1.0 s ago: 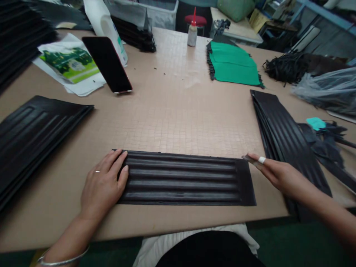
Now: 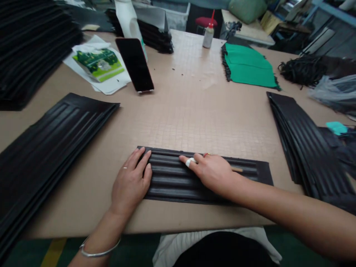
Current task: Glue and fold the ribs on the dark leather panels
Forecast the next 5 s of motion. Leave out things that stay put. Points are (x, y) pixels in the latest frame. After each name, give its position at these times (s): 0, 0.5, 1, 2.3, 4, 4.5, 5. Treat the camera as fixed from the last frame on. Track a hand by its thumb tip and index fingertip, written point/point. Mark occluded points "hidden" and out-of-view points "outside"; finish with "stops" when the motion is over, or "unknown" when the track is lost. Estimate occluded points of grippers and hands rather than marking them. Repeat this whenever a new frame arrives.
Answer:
dark ribbed leather panel: (197, 179) (206, 179) (210, 189) (209, 183) (213, 191) (209, 179) (215, 180)
flat wooden creasing tool with white tape: (214, 165) (295, 180) (184, 158) (214, 172) (167, 161) (200, 173) (235, 184)
left hand: (150, 165)/(152, 152) (150, 166)/(153, 151) (146, 166)/(148, 150) (152, 159)/(147, 149) (144, 160)/(150, 150) (147, 158)/(150, 149) (145, 161)/(149, 149)
right hand: (197, 165)/(181, 157) (293, 178)/(262, 167) (172, 162)/(163, 156) (209, 174)/(194, 164) (154, 171)/(154, 164) unknown

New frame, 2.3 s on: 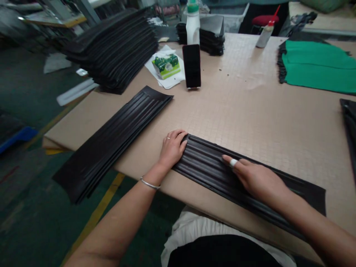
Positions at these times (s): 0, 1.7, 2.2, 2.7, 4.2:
dark ribbed leather panel: (236, 180) (240, 188) (237, 177) (244, 180) (247, 174)
flat wooden creasing tool with white tape: (245, 171) (201, 148) (230, 166) (267, 191) (234, 176)
left hand: (190, 143)/(187, 134) (183, 142)/(189, 135) (186, 141)/(189, 135) (184, 142)/(188, 135) (181, 142)/(188, 135)
right hand: (239, 171)/(225, 158) (190, 151)/(191, 147) unknown

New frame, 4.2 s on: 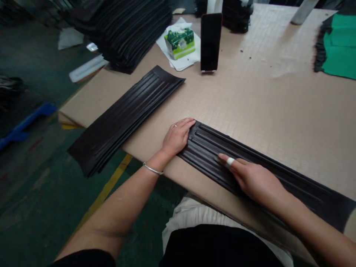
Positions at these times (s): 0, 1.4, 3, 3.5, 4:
dark ribbed leather panel: (256, 171) (255, 174) (254, 171) (248, 171) (235, 167)
flat wooden creasing tool with white tape: (242, 171) (258, 192) (218, 162) (303, 199) outside
right hand: (222, 164)/(211, 153) (260, 196)/(240, 173) (201, 157)/(189, 149) (278, 200)/(255, 187) outside

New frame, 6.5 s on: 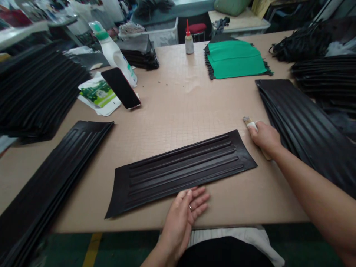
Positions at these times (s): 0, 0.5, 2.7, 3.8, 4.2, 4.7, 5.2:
dark ribbed leather panel: (184, 169) (172, 174) (31, 199) stops
dark ribbed leather panel: (311, 133) (311, 133) (311, 133) (201, 192) (202, 190) (197, 189) (202, 193)
flat wooden creasing tool with white tape: (256, 135) (235, 147) (237, 132) (240, 132) stops
left hand: (196, 191)/(196, 195) (184, 176)/(183, 160) (174, 159)/(173, 151) unknown
right hand: (250, 127)/(254, 131) (230, 145)/(235, 147) (239, 123)/(247, 119) (198, 214)/(191, 201) (201, 177)/(198, 167) (221, 171)/(221, 168) (208, 176)/(203, 168)

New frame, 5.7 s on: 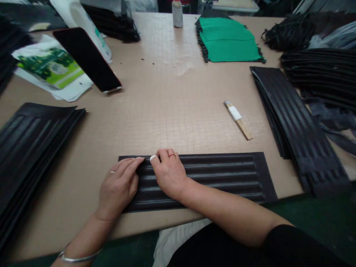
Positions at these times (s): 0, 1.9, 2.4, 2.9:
dark ribbed leather panel: (197, 178) hidden (249, 154) (205, 168)
right hand: (155, 164)/(153, 162) (261, 168)/(264, 165) (261, 166)/(266, 162) (246, 166)/(250, 151)

